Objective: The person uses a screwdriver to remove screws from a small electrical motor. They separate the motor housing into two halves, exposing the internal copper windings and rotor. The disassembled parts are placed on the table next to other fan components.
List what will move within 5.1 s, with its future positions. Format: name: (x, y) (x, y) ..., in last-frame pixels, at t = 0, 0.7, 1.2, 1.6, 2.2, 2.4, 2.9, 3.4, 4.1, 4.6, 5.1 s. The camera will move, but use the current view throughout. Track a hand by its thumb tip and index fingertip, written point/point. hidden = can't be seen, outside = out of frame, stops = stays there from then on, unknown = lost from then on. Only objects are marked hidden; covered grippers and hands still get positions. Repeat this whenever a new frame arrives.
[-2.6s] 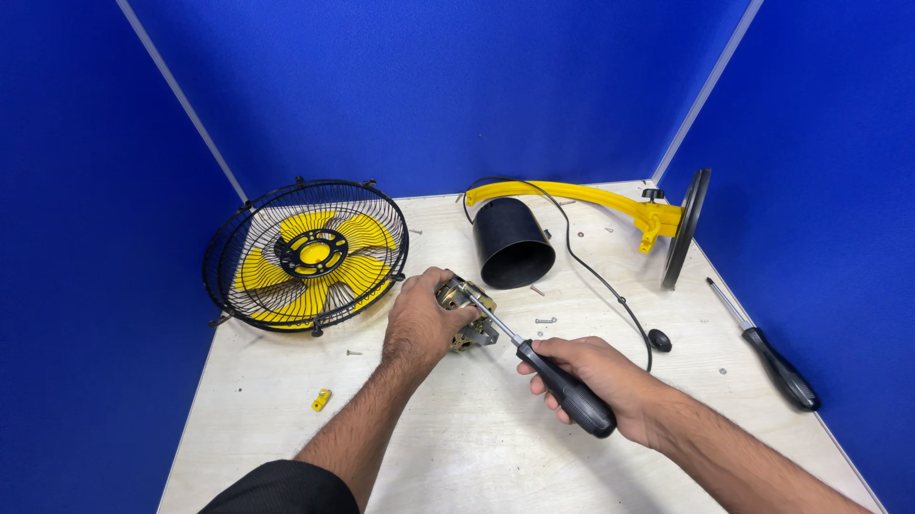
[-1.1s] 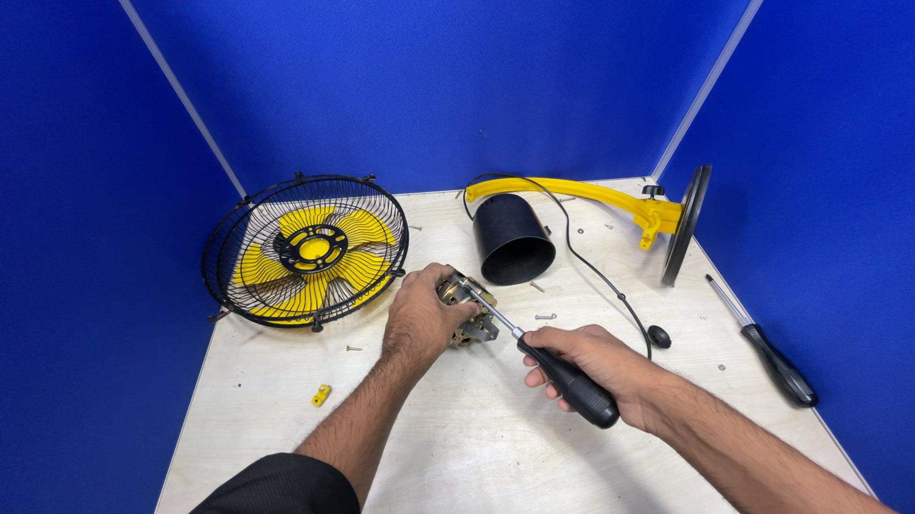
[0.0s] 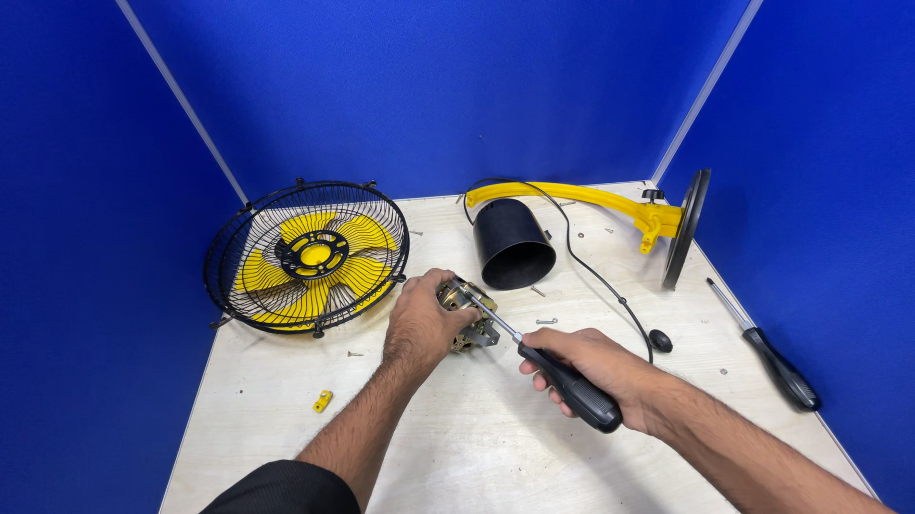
small metal electric motor: (466, 314) (467, 314) (463, 319) (453, 323) (458, 323) (460, 319) (461, 316) (481, 309) (486, 314) (481, 301) (484, 299)
black-handled screwdriver: (552, 371) (557, 374) (537, 311) (481, 286) (494, 291) (515, 301) (568, 336) (573, 344) (537, 282) (584, 321) (588, 345)
left hand: (475, 315)/(448, 285) (476, 314)/(447, 284) (466, 296)/(445, 286) (437, 284)/(440, 291) (445, 284)/(442, 299) (443, 285)/(443, 293) (442, 291)/(439, 295) (458, 283)/(464, 288) (491, 284)/(495, 293) (481, 304)/(453, 282) (507, 334)/(444, 295)
right hand: (528, 342)/(532, 374) (533, 354)/(540, 372) (500, 318)/(510, 329) (459, 299)/(465, 304) (473, 303)/(480, 311) (492, 306)/(499, 318) (546, 344)/(545, 345) (546, 349)/(549, 356) (504, 291)/(501, 292) (560, 327)/(558, 329) (565, 350)/(562, 351)

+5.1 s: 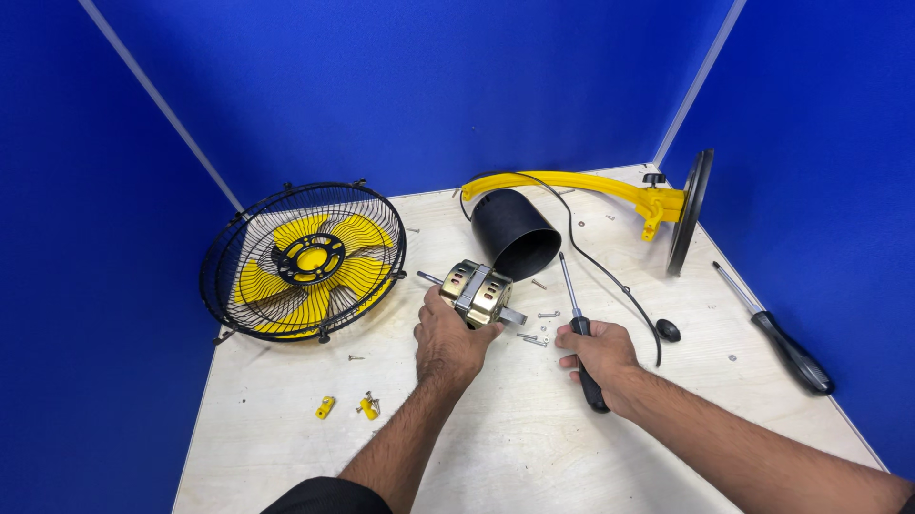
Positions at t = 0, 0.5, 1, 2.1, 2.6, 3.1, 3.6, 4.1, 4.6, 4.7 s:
small metal electric motor: (476, 294) (460, 300) (455, 311) stops
black-handled screwdriver: (583, 333) (575, 352) (543, 380) (537, 378) (538, 381) (538, 378) stops
left hand: (501, 328)/(435, 292) (477, 324)/(418, 290) (463, 328)/(432, 297) (468, 322)/(441, 289) stops
right hand: (561, 340)/(558, 341) (551, 354)/(551, 369) (524, 378)/(519, 380) (515, 347)/(498, 385) (518, 360)/(514, 384) (520, 350)/(521, 382) (519, 349)/(521, 384) (516, 353)/(524, 378) (517, 350)/(523, 380) (528, 342)/(522, 381)

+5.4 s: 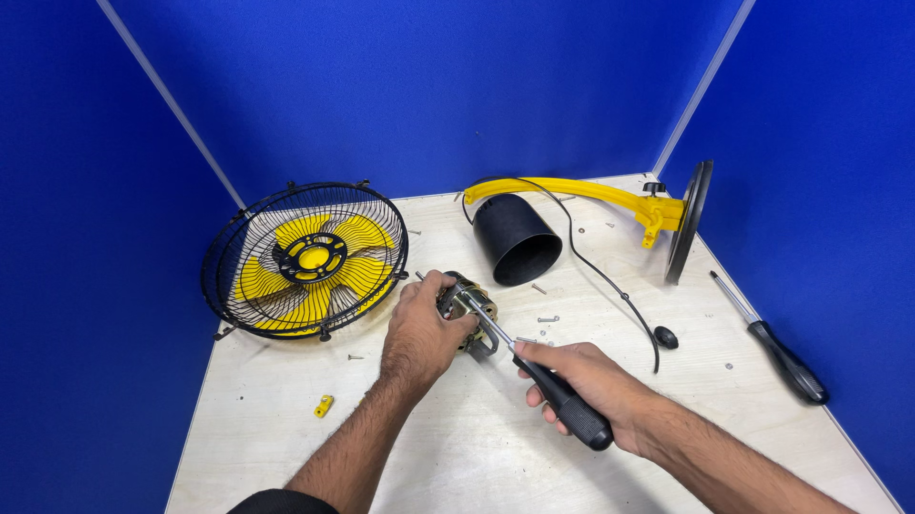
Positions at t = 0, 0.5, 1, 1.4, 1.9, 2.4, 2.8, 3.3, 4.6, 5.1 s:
right hand: (526, 348)/(527, 385) (524, 345)/(523, 390) (524, 351)/(519, 389) (529, 354)/(523, 390) (518, 360)/(525, 388) (512, 362)/(528, 382) (516, 359)/(529, 386) (527, 352)/(527, 389) (514, 363)/(529, 377) (514, 351)/(527, 379)

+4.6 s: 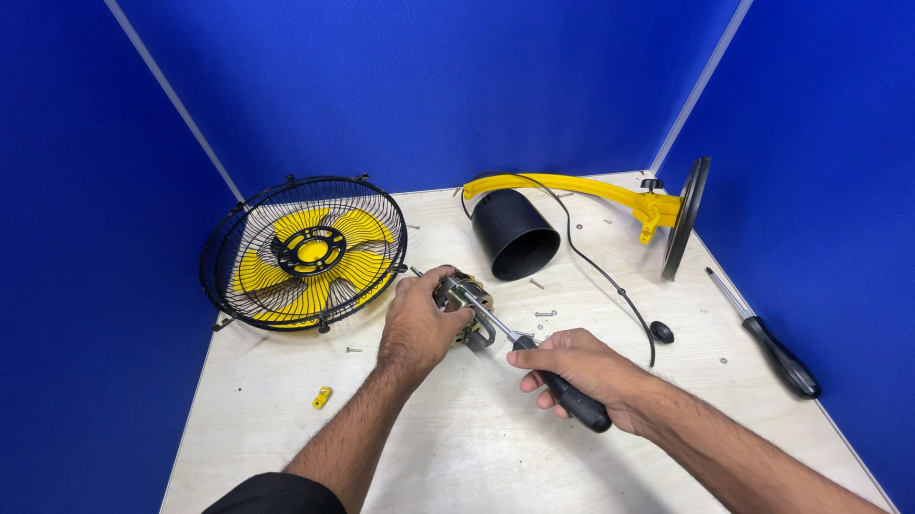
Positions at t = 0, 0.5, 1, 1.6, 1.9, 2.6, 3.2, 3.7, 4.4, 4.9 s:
right hand: (515, 357)/(529, 371) (515, 345)/(527, 373) (523, 340)/(523, 373) (510, 359)/(530, 377) (523, 345)/(523, 373) (512, 351)/(529, 368) (523, 349)/(527, 375) (518, 358)/(537, 373) (529, 349)/(533, 370) (520, 355)/(537, 370)

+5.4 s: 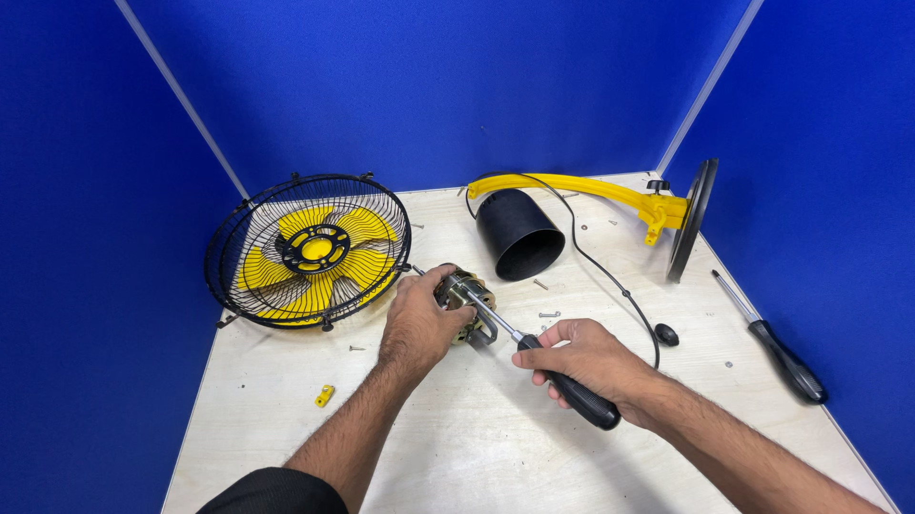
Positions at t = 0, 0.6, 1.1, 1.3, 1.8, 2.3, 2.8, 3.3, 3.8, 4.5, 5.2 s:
small metal electric motor: (466, 304) (466, 305) (465, 304) (466, 304) (467, 304) (466, 304) (465, 303) (465, 301) (464, 308) (439, 296) (452, 291)
black-handled screwdriver: (550, 366) (550, 367) (549, 367) (550, 366) (552, 366) (555, 367) (560, 372) (576, 385) (582, 396) (588, 381) (615, 383)
long metal screw: hidden hidden hidden hidden hidden (465, 293) (477, 292) (501, 298) (514, 342) hidden hidden
left hand: (469, 311)/(447, 275) (471, 312)/(447, 275) (470, 312)/(447, 277) (470, 314)/(447, 278) (471, 314)/(447, 276) (471, 313)/(448, 277) (476, 316)/(448, 275) (472, 298)/(441, 278) (448, 293)/(446, 294) (514, 326)/(512, 325) (537, 322)/(534, 321)
right hand: (523, 359)/(535, 364) (531, 345)/(532, 372) (523, 360)/(543, 376) (530, 345)/(536, 374) (530, 346)/(531, 372) (529, 353)/(542, 370) (542, 359)/(542, 378) (561, 370)/(559, 392) (568, 384)/(568, 407) (576, 364)/(568, 390) (601, 359)/(592, 387)

